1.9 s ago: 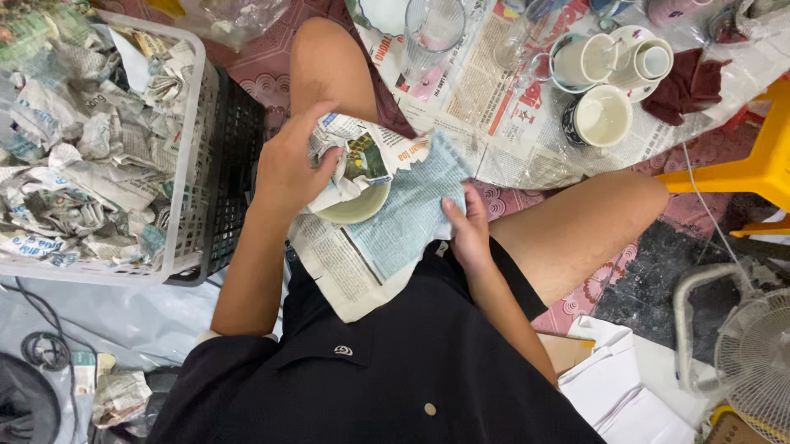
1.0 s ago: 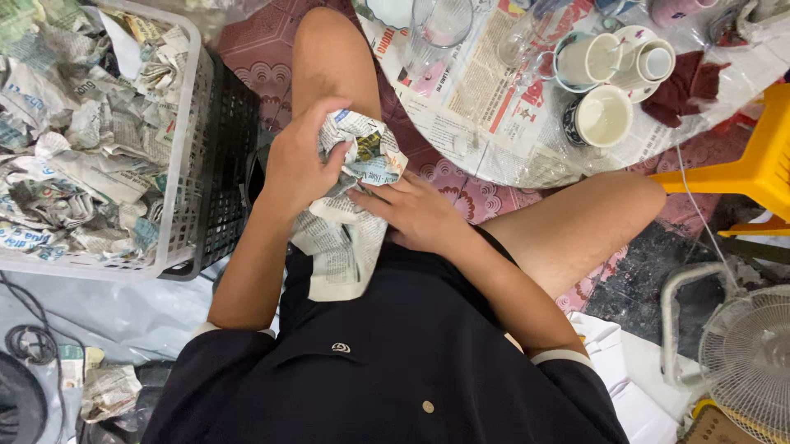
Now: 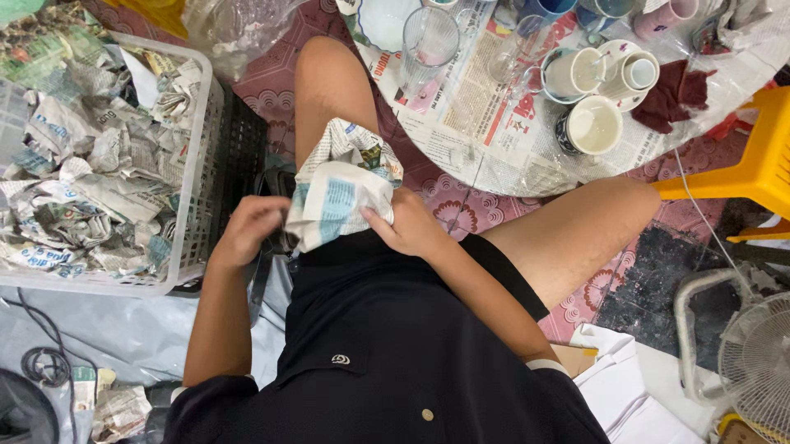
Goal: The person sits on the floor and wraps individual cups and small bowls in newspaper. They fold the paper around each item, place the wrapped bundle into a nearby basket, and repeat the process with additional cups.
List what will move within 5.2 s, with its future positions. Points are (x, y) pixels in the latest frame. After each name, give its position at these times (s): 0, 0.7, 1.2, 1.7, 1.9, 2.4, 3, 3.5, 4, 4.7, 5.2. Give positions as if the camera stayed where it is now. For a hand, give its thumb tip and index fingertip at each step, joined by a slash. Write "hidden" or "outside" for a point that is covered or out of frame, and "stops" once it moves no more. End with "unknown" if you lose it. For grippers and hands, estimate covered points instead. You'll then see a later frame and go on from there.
cream bowl wrapped in newspaper: (346, 183) (345, 170) (331, 176) (324, 176) (322, 177) (323, 167) (320, 167) (319, 169) (323, 166) (507, 104) outside
left hand: (282, 215)/(299, 213) (352, 237)/(349, 200) (332, 225)/(335, 204) (330, 230)/(335, 208) (331, 226)/(328, 191) (327, 219)/(331, 195) (331, 224)/(331, 198) (333, 224)/(329, 200) (331, 220)/(334, 200) (400, 168)/(391, 145) (489, 23)/outside
right hand: (365, 212)/(374, 211) (353, 217)/(360, 206) (379, 212)/(406, 152) (377, 225)/(348, 192) (373, 220)/(343, 192) (367, 210)/(340, 197) (366, 215)/(343, 203) (363, 215)/(340, 201) (368, 213)/(341, 197) (502, 190)/(511, 171) (557, 16)/outside

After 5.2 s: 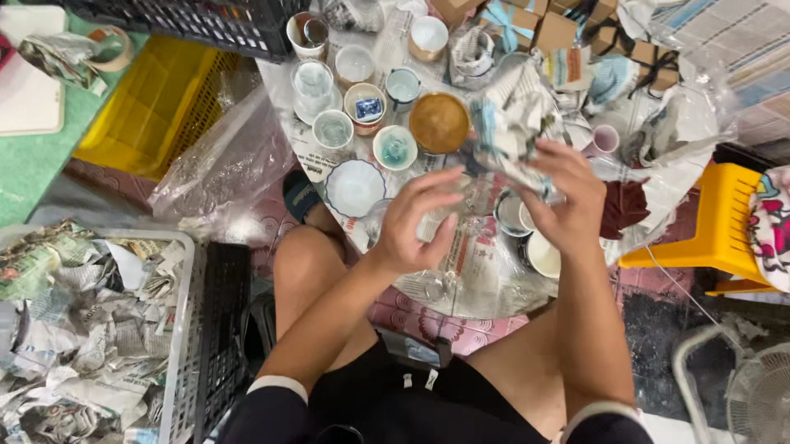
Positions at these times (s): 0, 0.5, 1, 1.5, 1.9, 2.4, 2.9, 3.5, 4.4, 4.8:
cream bowl wrapped in newspaper: (515, 130) outside outside outside outside outside outside outside hidden hidden
white and tan cup: (427, 38) (427, 38) (427, 38) (427, 38) (427, 38) (445, 6) (462, 11) (412, 53) hidden hidden
left hand: (455, 212)/(457, 190) (452, 215)/(470, 201) (443, 202)/(460, 186) (450, 207)/(461, 182) (455, 211)/(468, 192) (460, 208)/(480, 190) (456, 203)/(478, 188) (452, 250)/(460, 233) (155, 377)/(158, 385) (164, 376)/(145, 368)
right hand: (511, 183)/(524, 163) (449, 53)/(446, 30) (452, 31)/(437, 23) (462, 53)/(438, 24) (476, 69)/(459, 48) (438, 52)/(432, 39) (461, 49)/(466, 46) (480, 250)/(475, 224) (260, 429)/(234, 420) (253, 428)/(233, 422)

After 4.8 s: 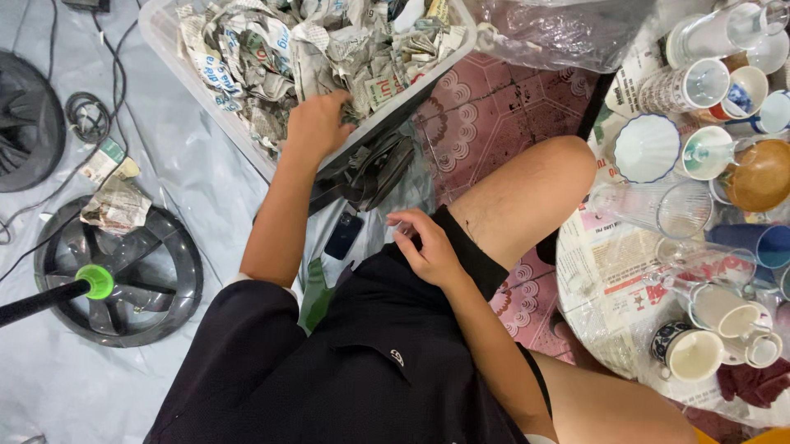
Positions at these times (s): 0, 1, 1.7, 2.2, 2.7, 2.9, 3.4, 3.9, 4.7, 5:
newspaper piece with blue and red lettering: (333, 105) (534, 249) (590, 302) (591, 304) (602, 305) (606, 312) (619, 302) (581, 319) (580, 277) (565, 242)
left hand: (351, 125)/(346, 104) (540, 242)/(546, 234) (599, 295)/(598, 289) (611, 308)/(608, 291) (589, 285)/(585, 290) (586, 275)/(592, 275) (599, 268)/(613, 272) (567, 304)/(573, 306) (556, 224)/(554, 221) (552, 206)/(561, 166)
right hand: (397, 237)/(392, 217) (513, 259)/(541, 246) (580, 315)/(606, 306) (567, 307)/(578, 311) (606, 341)/(619, 339) (613, 357)/(622, 352) (634, 353)/(629, 336) (613, 340)/(608, 334) (633, 349)/(629, 344) (594, 288)/(590, 282)

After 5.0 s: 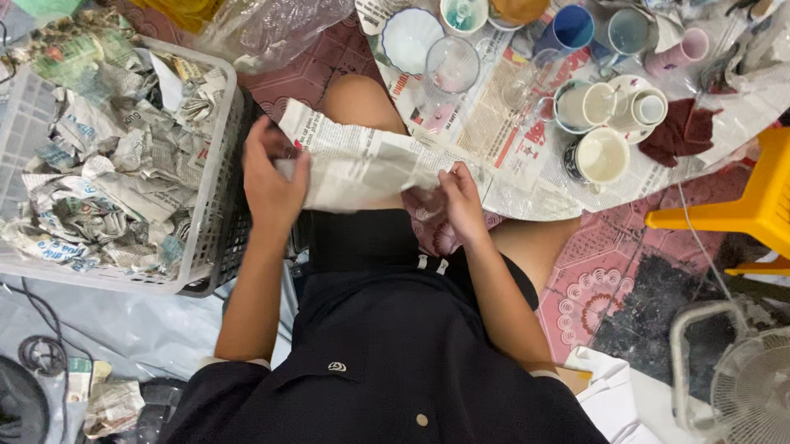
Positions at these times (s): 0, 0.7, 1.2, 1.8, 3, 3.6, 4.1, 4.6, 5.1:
newspaper piece with blue and red lettering: (364, 166) (340, 144) (347, 197) (356, 199) (370, 188) (372, 197) (361, 198) (357, 206) (347, 207)
small clear stemmed glass: hidden hidden hidden hidden (539, 100) (535, 129) (402, 182) (387, 165) (355, 157)
left hand: (303, 157)/(271, 126) (333, 193)/(335, 151) (342, 235)/(350, 226) (364, 194)/(383, 185) (386, 181)/(400, 173) (390, 192)/(400, 184) (396, 214)/(391, 200) (341, 193)/(318, 164) (312, 210)/(310, 218)
right hand: (443, 175)/(438, 172) (404, 222)/(410, 212) (368, 205)/(382, 166) (382, 196)/(401, 163) (519, 106)/(566, 90) (539, 124)/(564, 112) (409, 197)/(423, 180) (386, 187)/(406, 181) (360, 174)/(376, 161)

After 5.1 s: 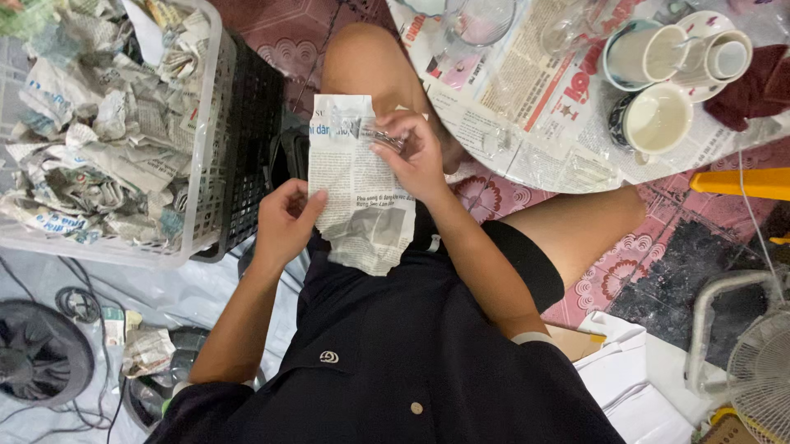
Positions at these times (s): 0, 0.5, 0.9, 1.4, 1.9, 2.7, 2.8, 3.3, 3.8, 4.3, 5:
newspaper piece with blue and red lettering: (360, 187) (357, 187) (365, 183) (372, 185) (369, 189) (344, 188) (344, 183) (339, 176) (332, 169) (338, 177) (340, 169)
small clear stemmed glass: (369, 131) (361, 127) (349, 122) (340, 127) hidden hidden hidden hidden hidden hidden hidden
left hand: (322, 192)/(320, 200) (352, 127)/(322, 80) (352, 139)/(344, 99) (353, 145)/(348, 114) (349, 157)/(345, 142) (318, 161)/(316, 126) (320, 160)/(319, 129) (314, 163)/(298, 110) (319, 119)/(284, 42) (323, 122)/(323, 101) (317, 153)/(326, 129)
right hand: (374, 150)/(393, 136) (375, 141)/(383, 114) (390, 144)/(428, 83) (402, 113)/(400, 99) (386, 150)/(383, 145) (368, 172)/(365, 142) (372, 173)/(368, 144) (371, 148)/(378, 126) (365, 142)/(373, 120) (367, 141)/(382, 103) (363, 161)/(365, 142)

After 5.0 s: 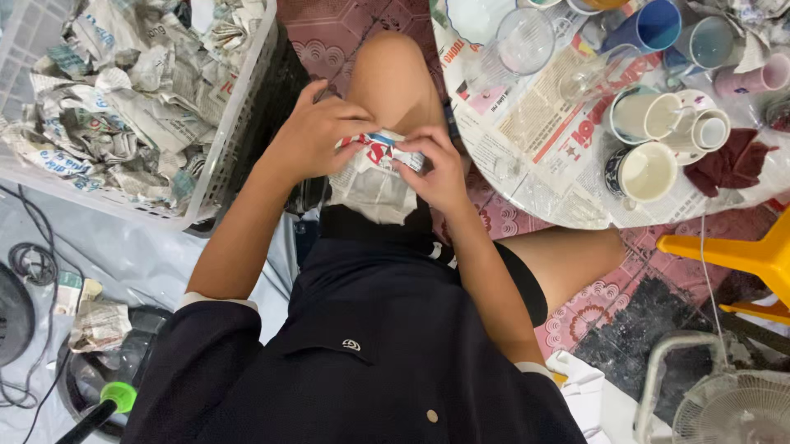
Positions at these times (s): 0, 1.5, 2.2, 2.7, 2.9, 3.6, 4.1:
newspaper piece with blue and red lettering: (375, 170) (385, 185) (388, 214) (375, 226) (377, 225) (407, 210) (449, 196)
left hand: (359, 151)/(374, 131) (363, 188)/(368, 168) (367, 225)/(371, 218) (364, 235)/(378, 211) (363, 240)/(368, 219) (402, 218)/(411, 196) (456, 174)/(459, 172)
right hand: (396, 168)/(403, 150) (399, 198)/(396, 183) (399, 236)/(395, 225) (395, 247)/(403, 239) (399, 241)/(404, 233) (437, 217)/(433, 210) (463, 220)/(465, 215)

